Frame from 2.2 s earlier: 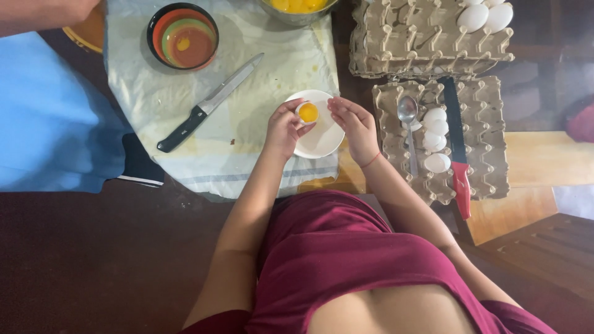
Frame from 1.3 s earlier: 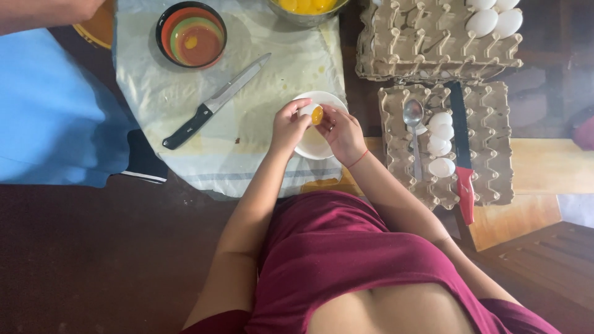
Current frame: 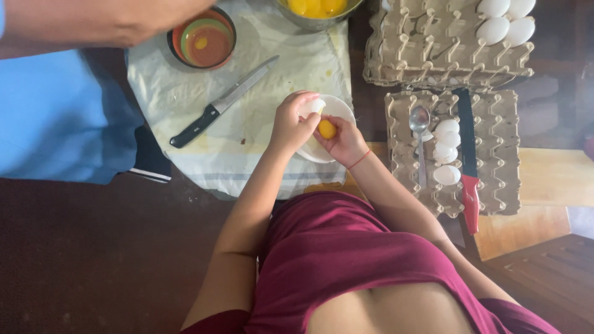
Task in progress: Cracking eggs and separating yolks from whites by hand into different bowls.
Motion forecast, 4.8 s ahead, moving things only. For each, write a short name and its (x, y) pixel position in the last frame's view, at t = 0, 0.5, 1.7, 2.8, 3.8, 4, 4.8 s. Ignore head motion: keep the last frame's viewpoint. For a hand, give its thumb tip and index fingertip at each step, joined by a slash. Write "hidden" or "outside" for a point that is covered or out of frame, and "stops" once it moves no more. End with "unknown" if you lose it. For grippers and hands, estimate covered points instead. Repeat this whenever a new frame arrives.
opened white eggshell: (313, 107) (318, 106) (325, 109) (409, 148) (402, 150) stops
egg yolk: (327, 129) (331, 128) (336, 131) (320, 128) (324, 119) (318, 125) (313, 132)
left hand: (315, 115)/(320, 97) (315, 118)/(327, 94) (318, 120)/(334, 103) (402, 154)/(419, 141) (303, 112)/(316, 107) (306, 109)/(318, 106) (305, 116)/(320, 115)
right hand: (327, 113)/(318, 113) (332, 116)/(324, 116) (339, 118)/(332, 117) (344, 115)/(334, 114) (331, 104)/(321, 99) (334, 104)/(323, 98) (334, 102)/(326, 100)

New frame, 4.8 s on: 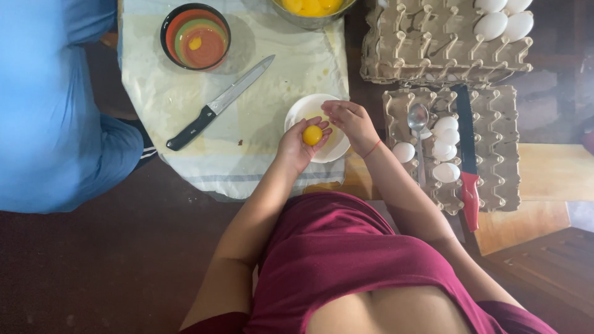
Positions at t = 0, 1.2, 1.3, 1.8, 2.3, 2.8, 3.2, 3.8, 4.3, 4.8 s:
egg yolk: (313, 135) (313, 123) (313, 124) (314, 123) (312, 123) (326, 127) (334, 123) (335, 124) (327, 135) (330, 112)
left hand: (305, 119)/(320, 118) (299, 107)/(315, 103) (300, 107)/(316, 103) (303, 106)/(319, 103) (298, 106)/(311, 102) (291, 99)/(307, 92) (312, 107)/(308, 101) (333, 121)/(324, 100) (307, 107)/(304, 102) (297, 107)/(312, 105)
right hand: (334, 106)/(326, 104) (305, 125)/(324, 87) (309, 121)/(324, 86) (332, 101)/(321, 100) (335, 115)/(321, 112) (337, 114)/(321, 110) (343, 110)/(327, 105) (345, 110)/(329, 105) (327, 119)/(314, 124) (324, 96)/(312, 105)

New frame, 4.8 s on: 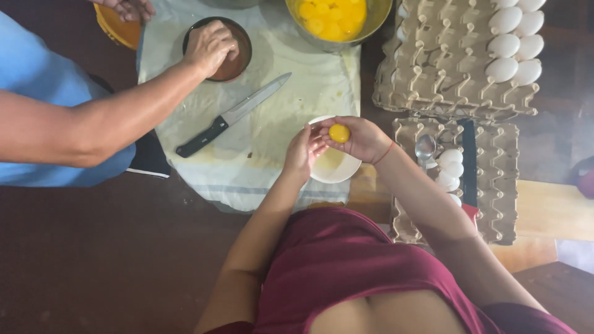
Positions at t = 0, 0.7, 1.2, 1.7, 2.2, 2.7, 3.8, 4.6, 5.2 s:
egg yolk: (339, 133) (335, 129) (322, 136) (323, 138) (330, 131) (364, 15) hidden hidden hidden
left hand: (307, 124)/(321, 124) (302, 124)/(322, 124) (305, 117)/(330, 115) (296, 115)/(321, 110) (267, 108)/(292, 99) (296, 126)/(317, 128) (303, 125)/(313, 127) (318, 146)/(328, 128) (446, 124)/(455, 116)
right hand: (335, 117)/(322, 125) (338, 113)/(326, 112) (356, 107)/(344, 101) (339, 126)/(327, 122) (337, 118)/(324, 113) (353, 2)/outside (338, 139)/(328, 137) (333, 160)/(331, 150) (416, 186)/(421, 174)

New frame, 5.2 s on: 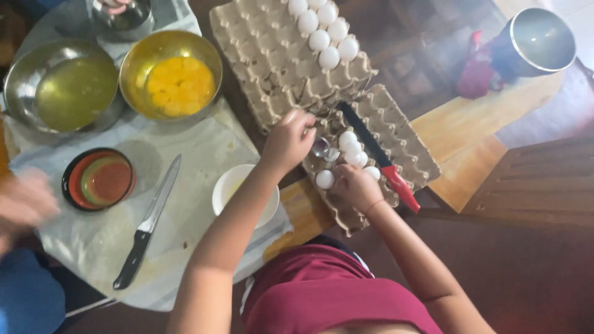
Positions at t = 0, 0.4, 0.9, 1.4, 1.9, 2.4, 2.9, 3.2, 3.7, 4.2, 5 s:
white egg: (329, 58) (316, 80) (301, 108) (285, 137) (229, 186) (228, 195) (240, 186) (242, 186) (242, 187) (237, 194) (243, 197)
metal spoon: (329, 162) (333, 162) (347, 164) (340, 160) (275, 184) (259, 197) (260, 193) (256, 193) (254, 189) (333, 161) (335, 172)
left hand: (312, 130)/(314, 121) (335, 57)/(332, 51) (335, 55)/(334, 47) (282, 130)/(282, 128) (224, 185)/(224, 176) (220, 192)/(224, 182) (230, 186)/(235, 176) (234, 186)/(236, 175) (235, 185)/(236, 176) (234, 192)/(227, 184) (243, 195)/(236, 185)
right hand: (340, 181)/(337, 169) (340, 176)/(338, 167) (354, 176)/(350, 171) (354, 167)/(345, 166) (293, 191)/(286, 186) (276, 205)/(265, 192) (275, 203)/(259, 185) (278, 205)/(261, 188) (275, 202)/(259, 186) (342, 175)/(337, 160) (261, 202)/(254, 177)

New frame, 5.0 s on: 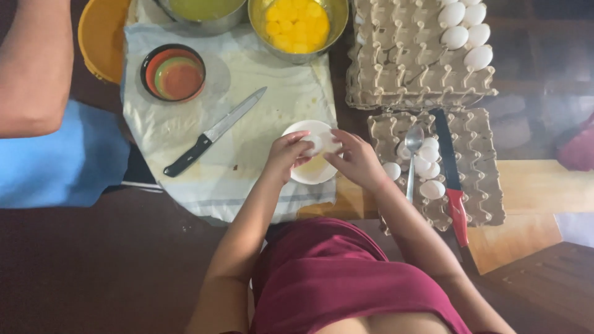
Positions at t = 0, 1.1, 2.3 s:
right hand: (327, 157)/(332, 131) (317, 147)/(310, 134) (316, 146)/(309, 133)

